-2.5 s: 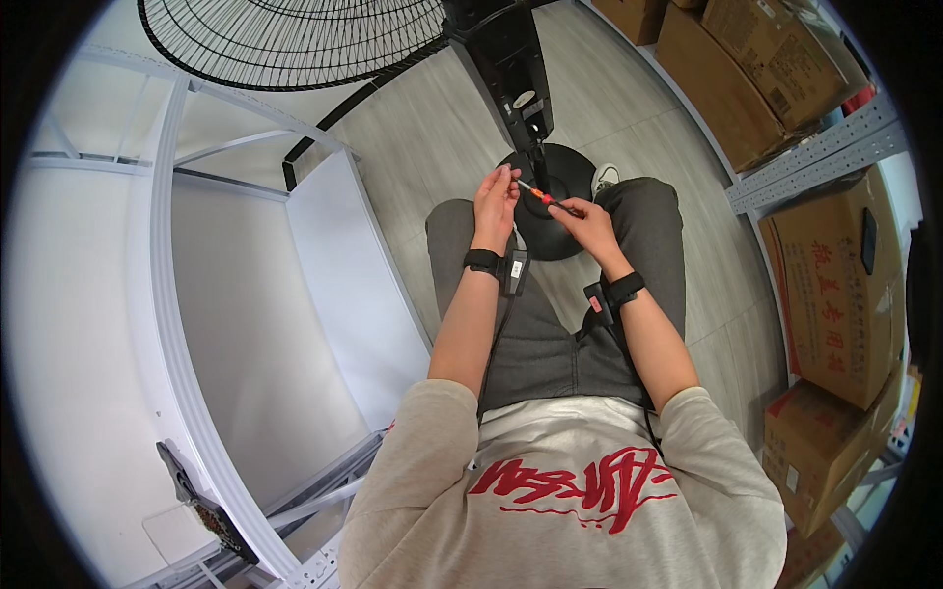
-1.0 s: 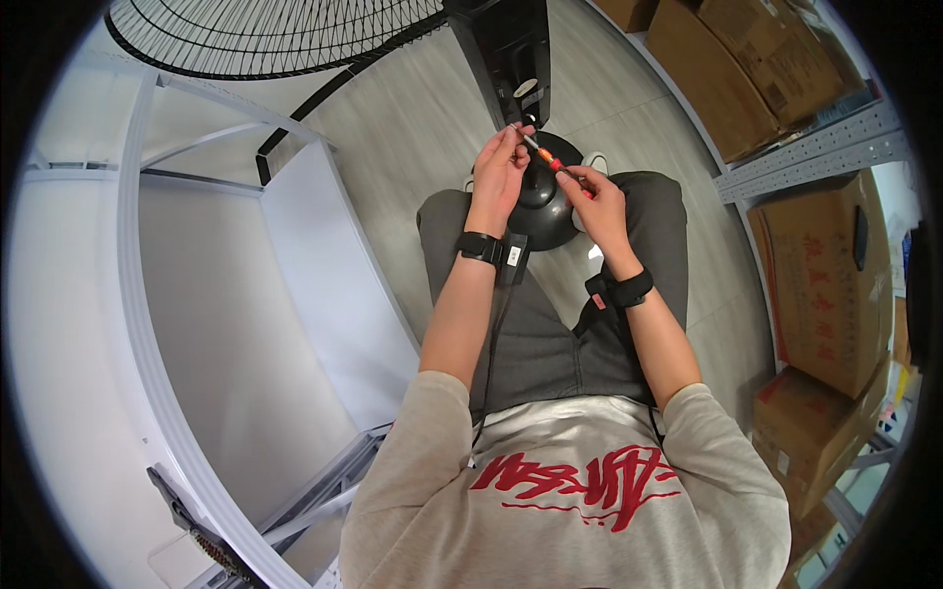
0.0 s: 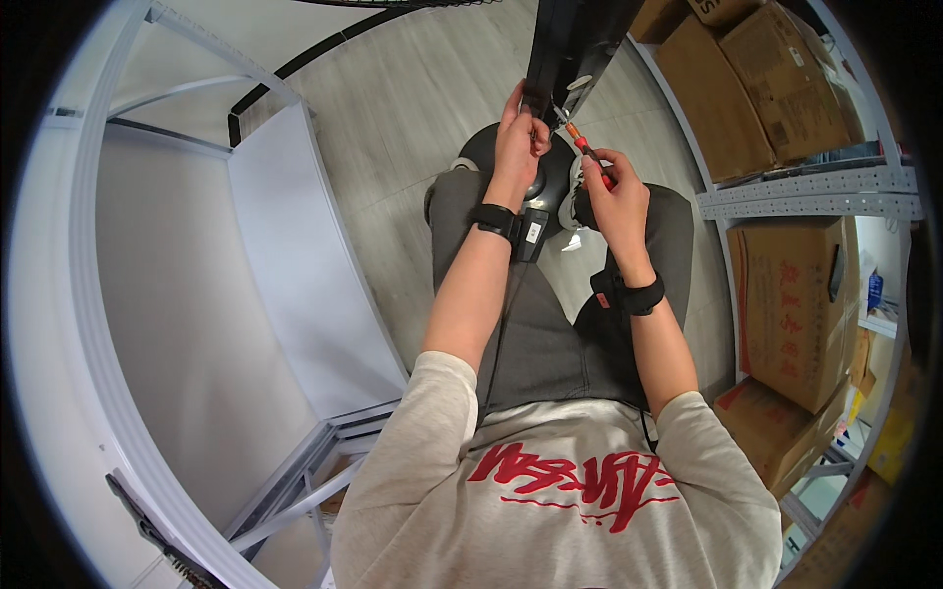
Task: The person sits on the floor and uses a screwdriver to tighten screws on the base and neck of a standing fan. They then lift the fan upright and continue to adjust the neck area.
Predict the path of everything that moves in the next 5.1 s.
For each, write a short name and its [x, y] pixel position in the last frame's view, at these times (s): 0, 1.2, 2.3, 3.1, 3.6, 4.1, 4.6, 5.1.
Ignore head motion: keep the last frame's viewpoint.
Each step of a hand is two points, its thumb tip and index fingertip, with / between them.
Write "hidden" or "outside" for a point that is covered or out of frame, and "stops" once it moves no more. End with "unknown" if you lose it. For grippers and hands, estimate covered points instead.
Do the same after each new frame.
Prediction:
left hand: [527, 110]/[524, 83] [531, 112]/[525, 84] [535, 122]/[524, 86] [536, 124]/[523, 86] [536, 122]/[523, 87] [537, 117]/[523, 86] [576, 130]/[519, 96] [574, 128]/[517, 97]
right hand: [587, 160]/[594, 156] [582, 151]/[587, 165] [584, 147]/[593, 149] [580, 148]/[587, 155] [575, 145]/[588, 149] [575, 145]/[583, 148] [580, 172]/[599, 144] [597, 187]/[608, 185]

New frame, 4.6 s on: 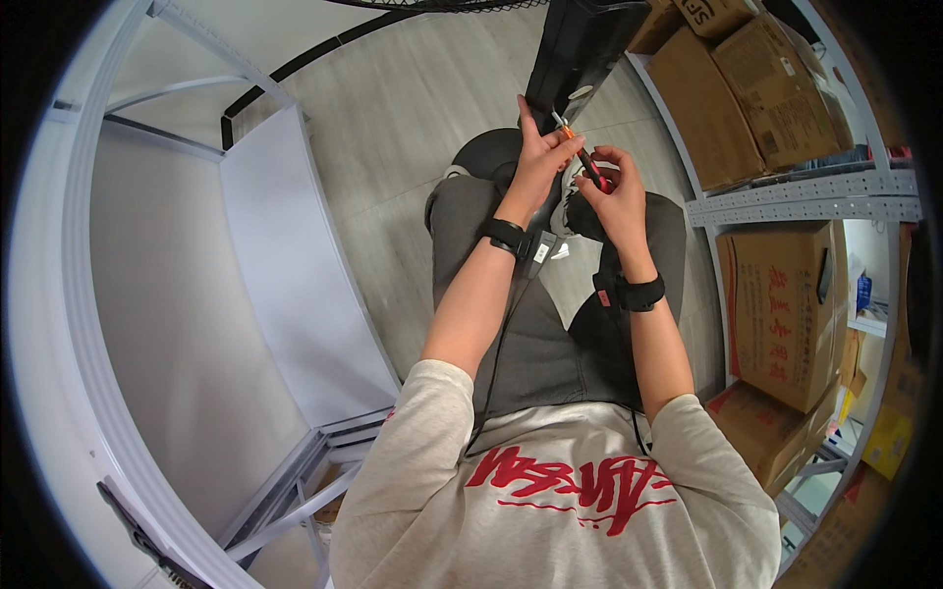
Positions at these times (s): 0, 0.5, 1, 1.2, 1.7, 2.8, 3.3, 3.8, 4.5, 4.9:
right hand: [579, 178]/[598, 151] [596, 193]/[606, 190] [603, 181]/[587, 207] [600, 180]/[591, 200] [592, 182]/[602, 192] [586, 181]/[594, 194] [589, 179]/[599, 192] [585, 183]/[603, 191] [593, 179]/[588, 197] [593, 175]/[579, 198]

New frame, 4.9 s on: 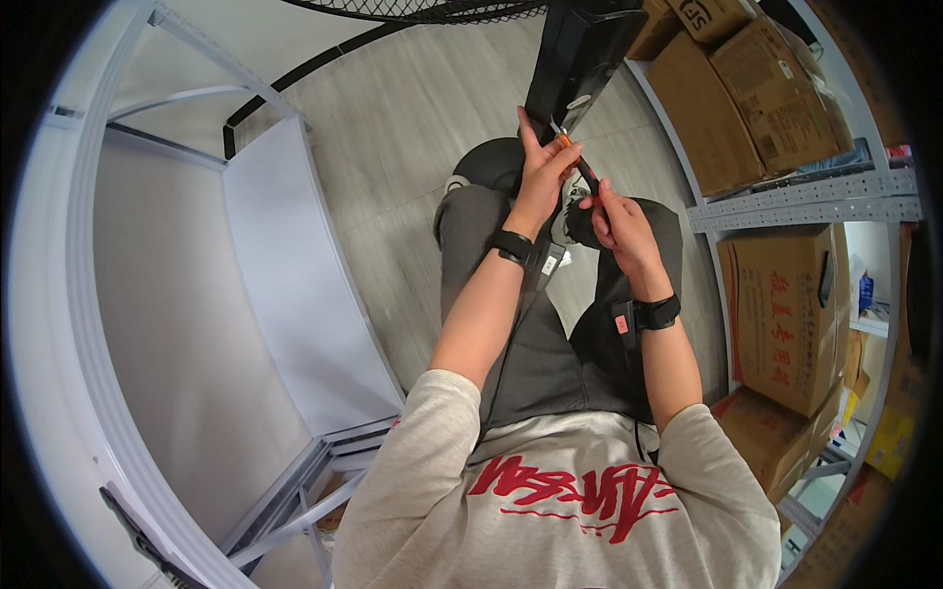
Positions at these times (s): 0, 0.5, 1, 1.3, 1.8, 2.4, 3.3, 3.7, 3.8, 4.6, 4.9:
red and black screwdriver: [581, 162] [580, 160] [581, 160] [584, 170] [576, 190] [570, 196] [575, 196] [579, 198] [581, 198] [612, 183] [619, 162]
left hand: [575, 147]/[519, 112] [575, 146]/[518, 112] [558, 136]/[524, 111] [528, 146]/[529, 137] [524, 164]/[526, 157] [518, 154]/[525, 162] [529, 151]/[537, 156] [531, 150]/[537, 158] [532, 150]/[538, 160] [533, 141]/[550, 157] [526, 147]/[538, 157]
right hand: [595, 185]/[582, 208] [595, 186]/[591, 202] [588, 181]/[589, 195] [594, 189]/[593, 198] [584, 206]/[581, 212] [579, 211]/[575, 217] [585, 213]/[583, 216] [588, 216]/[591, 213] [590, 216]/[594, 211] [616, 203]/[618, 199] [627, 181]/[627, 182]

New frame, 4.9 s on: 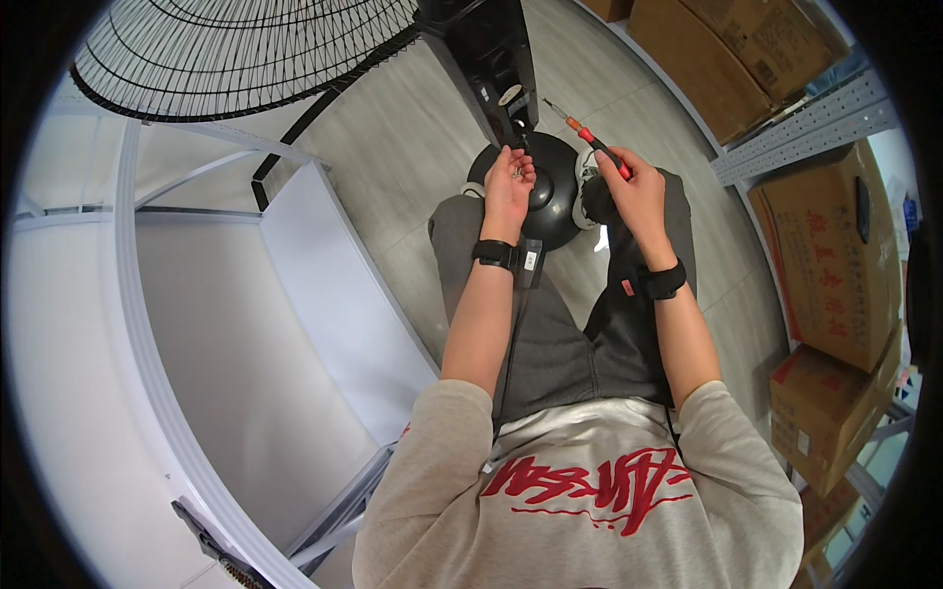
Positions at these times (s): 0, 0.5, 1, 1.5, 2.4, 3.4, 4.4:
red and black screwdriver: [588, 137] [576, 123] [565, 117] [568, 124] stops
left hand: [505, 146]/[520, 152] [507, 149]/[519, 153] [517, 147]/[530, 151] [574, 136]/[588, 132] [564, 124]/[586, 121] [551, 122]/[573, 117] [550, 123]/[571, 118]
right hand: [598, 155]/[605, 155] [587, 140]/[595, 140] [578, 130]/[578, 142] [579, 128]/[584, 141] [595, 153]/[605, 161] [589, 150]/[598, 165] [587, 149]/[595, 165]

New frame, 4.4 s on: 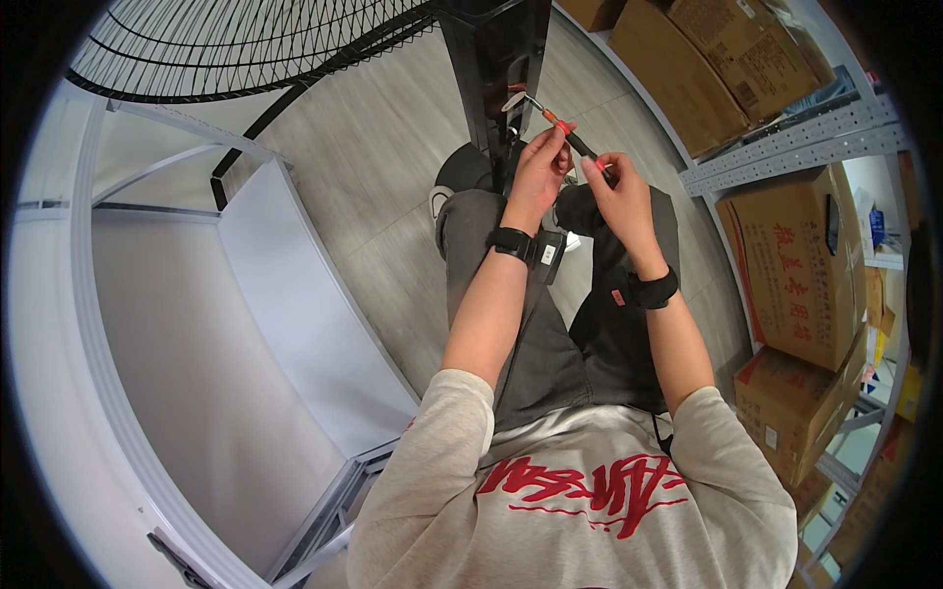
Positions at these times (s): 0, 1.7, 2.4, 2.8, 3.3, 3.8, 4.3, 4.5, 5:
red and black screwdriver: [569, 134] [567, 133] [570, 132] [566, 165] [550, 182] [547, 185] stops
left hand: [556, 127]/[575, 124] [556, 126]/[574, 124] [551, 128]/[568, 124] [523, 159]/[523, 145] [493, 157]/[497, 153] stops
right hand: [593, 155]/[595, 172] [588, 159]/[586, 175] [592, 164]/[597, 172] [584, 191]/[576, 207] [574, 200]/[570, 221] [573, 202]/[569, 222] stops

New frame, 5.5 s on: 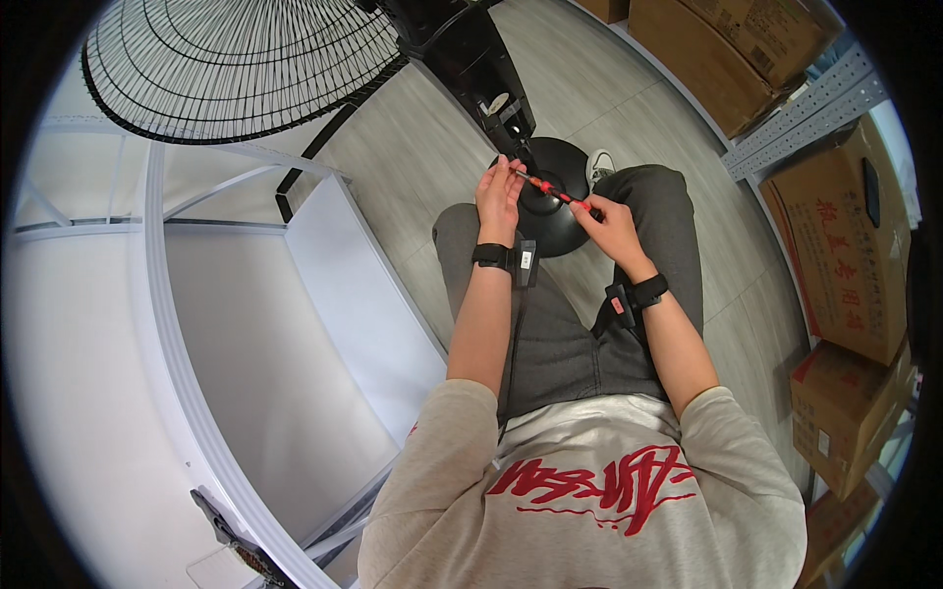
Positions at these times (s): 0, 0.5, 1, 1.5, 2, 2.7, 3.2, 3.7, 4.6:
red and black screwdriver: [553, 191] [552, 191] [555, 175] [534, 136] [519, 127] [509, 126] stops
left hand: [502, 157]/[505, 160] [503, 156]/[507, 158] [490, 151]/[502, 146] [502, 151]/[510, 145] [478, 105]/[511, 99] [475, 105]/[500, 101] [483, 105]/[512, 103] [484, 104]/[514, 103] [491, 107]/[517, 104]
right hand: [572, 207]/[583, 215] [570, 212]/[583, 216] [580, 202]/[582, 207] [568, 171]/[577, 182] [541, 158]/[559, 171] [524, 156]/[554, 171] [537, 155]/[563, 153] [538, 151]/[566, 159] [537, 146]/[564, 158]

